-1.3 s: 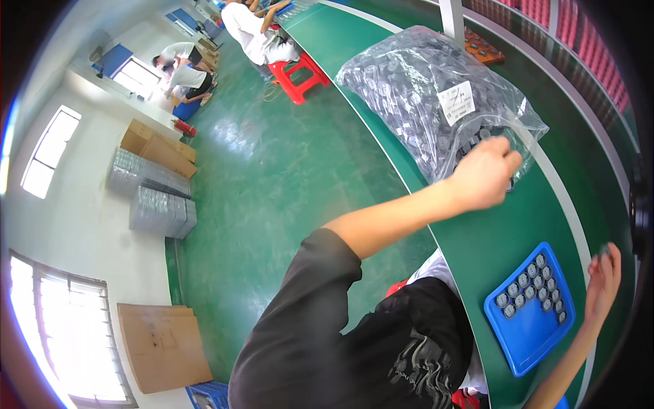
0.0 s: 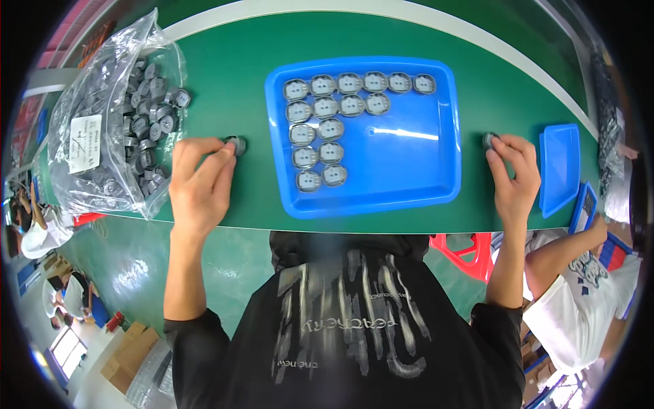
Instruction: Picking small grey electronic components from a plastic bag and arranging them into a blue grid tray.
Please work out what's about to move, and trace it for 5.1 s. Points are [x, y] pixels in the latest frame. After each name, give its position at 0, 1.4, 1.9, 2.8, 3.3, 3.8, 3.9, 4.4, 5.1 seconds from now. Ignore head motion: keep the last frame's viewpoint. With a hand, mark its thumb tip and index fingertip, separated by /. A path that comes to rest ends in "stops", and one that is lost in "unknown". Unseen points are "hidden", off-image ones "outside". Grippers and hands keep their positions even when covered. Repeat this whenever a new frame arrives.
small grey component: [235, 145] hidden hidden [401, 102] stops
small grey component: [490, 140] hidden hidden hidden [426, 102] stops
small grey component: hidden [171, 117] [188, 128] [224, 151] [223, 153] [213, 154] [234, 148] [360, 124] [354, 128]
small grey component: hidden hidden [199, 85] [252, 28] [494, 159] [489, 155] [486, 151] [384, 127] [379, 127]
small grey component: hidden hidden hidden [208, 108] [208, 108] [208, 108] [208, 108] [208, 108] [304, 54]
left hand: [229, 159]/[232, 149] [177, 116]/[165, 103] [219, 139]/[217, 125] [225, 163]/[214, 151] [229, 166]/[219, 156] [216, 166]/[210, 155] [234, 160]/[232, 149] [353, 140]/[354, 138] [171, 108]/[167, 89]
right hand: [493, 152]/[495, 140] [207, 96]/[190, 79] [200, 82]/[208, 76] [245, 23]/[246, 17] [500, 152]/[502, 144] [492, 167]/[496, 160] [488, 163]/[492, 156] [398, 143]/[394, 134] [218, 125]/[210, 113]

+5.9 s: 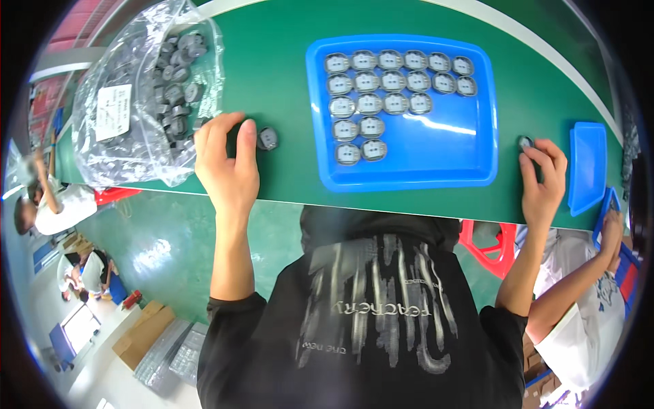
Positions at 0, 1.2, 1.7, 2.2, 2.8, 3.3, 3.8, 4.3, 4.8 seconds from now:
small grey component: [525, 144] [414, 124] [421, 125] stops
small grey component: [267, 138] [395, 125] stops
small grey component: hidden hidden [200, 86] [240, 122] [256, 126] [263, 124] [403, 153] [402, 148] [401, 147]
small grey component: hidden hidden hidden [249, 35] [431, 81] [523, 143] [425, 160] [421, 148] [422, 147]
left hand: [251, 129]/[248, 122] [374, 138]/[385, 120] [200, 96]/[193, 77] [243, 125]/[239, 106] [268, 144]/[261, 128] [262, 139]/[262, 124] [394, 166]/[401, 156] [377, 166]/[389, 144] [348, 167]/[356, 130]
right hand: [525, 157]/[528, 149] [430, 143]/[424, 130] [225, 59]/[214, 49] [247, 35]/[247, 28] [312, 16]/[316, 13] [517, 161]/[521, 141] [442, 175]/[445, 167] [434, 166]/[432, 154] [424, 158]/[421, 138]

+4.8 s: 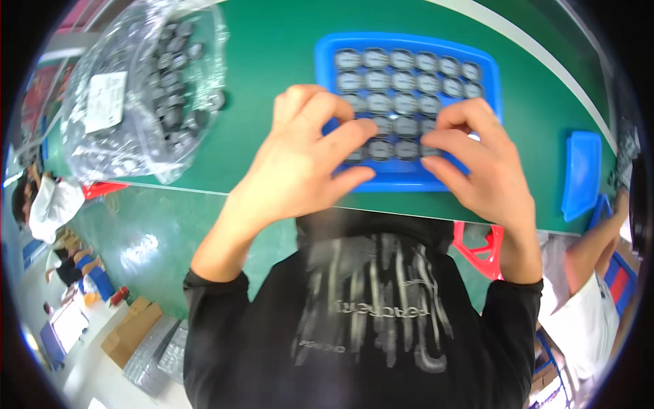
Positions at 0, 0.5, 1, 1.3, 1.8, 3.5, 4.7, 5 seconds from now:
small grey component: hidden [195, 112] [282, 122] [286, 116] [276, 116] hidden [459, 109] [459, 109]
small grey component: hidden hidden [524, 116] [527, 159] [524, 150] hidden [481, 113] [481, 113]
small grey component: hidden hidden hidden hidden hidden hidden [320, 102] [463, 136]
small grey component: hidden hidden hidden hidden hidden hidden [518, 149] [471, 140]
left hand: [353, 166]/[365, 129] [202, 117]/[199, 101] [285, 134]/[290, 112] [276, 133]/[281, 118] [263, 133]/[267, 118] [178, 89]/[170, 84] [308, 118]/[315, 105] [443, 147]/[462, 140]
right hand: [431, 161]/[431, 141] [233, 91]/[223, 87] [523, 113]/[528, 113] [524, 159]/[527, 146] [515, 160]/[522, 153] [202, 58]/[200, 49] [518, 165]/[522, 154] [482, 160]/[483, 148]

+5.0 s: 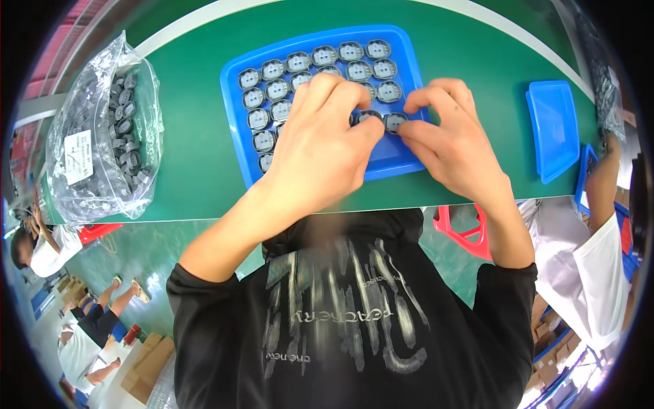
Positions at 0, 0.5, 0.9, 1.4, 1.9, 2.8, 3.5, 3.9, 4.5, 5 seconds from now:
blue plastic tray: [325, 108] [325, 108] [325, 108] [325, 108] [325, 108] [325, 108] [325, 108] [325, 108] [279, 4] outside
small grey component: hidden hidden hidden [200, 147] [203, 142] [185, 138] [369, 136] [368, 137] hidden hidden
small grey component: hidden hidden hidden [156, 114] [260, 20] [459, 122] [389, 138] [392, 133] hidden hidden
left hand: [356, 138]/[371, 125] [180, 133]/[172, 122] [138, 152]/[131, 147] [211, 156]/[202, 147] [212, 157]/[204, 146] [189, 150]/[183, 141] [358, 152]/[364, 150] [279, 132]/[262, 104] [141, 15]/[169, 10] outside
right hand: [411, 139]/[405, 127] [364, 89]/[343, 72] [140, 117]/[128, 111] [159, 122]/[152, 107] [278, 15]/[264, 13] [464, 136]/[466, 123] [406, 153]/[403, 143] [420, 135]/[412, 116] [361, 1]/outside outside

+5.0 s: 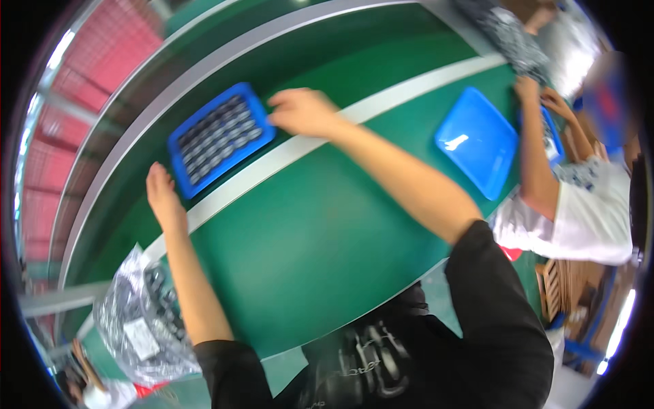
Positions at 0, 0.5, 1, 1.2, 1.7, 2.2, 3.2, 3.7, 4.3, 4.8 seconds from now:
blue plastic tray: [477, 141] [447, 179] [324, 236] [324, 236] [341, 214] [334, 249] [347, 260] stops
handful of grey components: hidden hidden hidden [179, 285] [198, 274] hidden hidden hidden hidden hidden
small grey component: hidden hidden hidden hidden hidden [314, 217] [295, 246] [294, 245] [295, 246] hidden
small grey component: hidden hidden hidden hidden hidden hidden [337, 260] [332, 253] [311, 233] [310, 238]
left hand: [155, 170]/[157, 164] [186, 287]/[154, 285] [197, 280]/[174, 274] [196, 283]/[181, 277] [209, 274]/[197, 265] [330, 274]/[338, 245] [298, 250]/[291, 239] [298, 252]/[291, 244] [300, 252]/[293, 243] [307, 246]/[308, 230]
right hand: [282, 117]/[281, 104] [418, 205]/[416, 181] [206, 278]/[181, 269] [190, 269]/[177, 266] [359, 155]/[348, 138] [416, 224]/[405, 205] [344, 260]/[338, 251] [344, 256]/[337, 248] [332, 238]/[312, 237] [349, 243]/[342, 233]

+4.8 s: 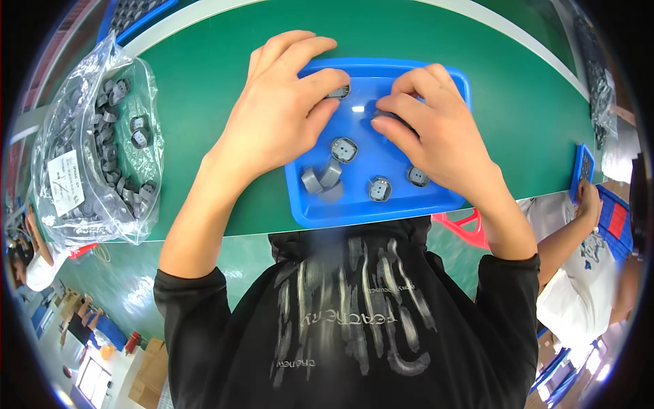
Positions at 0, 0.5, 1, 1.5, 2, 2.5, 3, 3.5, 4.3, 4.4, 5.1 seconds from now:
small grey component: [384, 115] [389, 108] [382, 101] [374, 93] [378, 92] [363, 87] stops
small grey component: [343, 150] [343, 150] [343, 150] [343, 150] [343, 150] [343, 150] [352, 150] [364, 127] [383, 94] [387, 92] [380, 87]
small grey component: hidden hidden hidden hidden [402, 122] [402, 119] [401, 116] [401, 106] [416, 89] stops
left hand: [325, 101]/[340, 80] [324, 105]/[328, 89] [320, 103]/[327, 89] [317, 101]/[325, 86] [320, 103]/[328, 88] [318, 101]/[328, 85] [340, 156]/[349, 134] [366, 145]/[376, 127] [382, 113]/[388, 107] [377, 107]/[387, 99] [358, 104]/[374, 83]
right hand: [385, 123]/[385, 106] [391, 121]/[381, 96] [388, 106]/[372, 94] [379, 109]/[383, 86] [388, 107]/[387, 92] [375, 103]/[375, 88] [401, 138]/[409, 117] [412, 124]/[405, 104] [428, 99]/[424, 88] [424, 99]/[421, 89] [447, 111]/[448, 92]

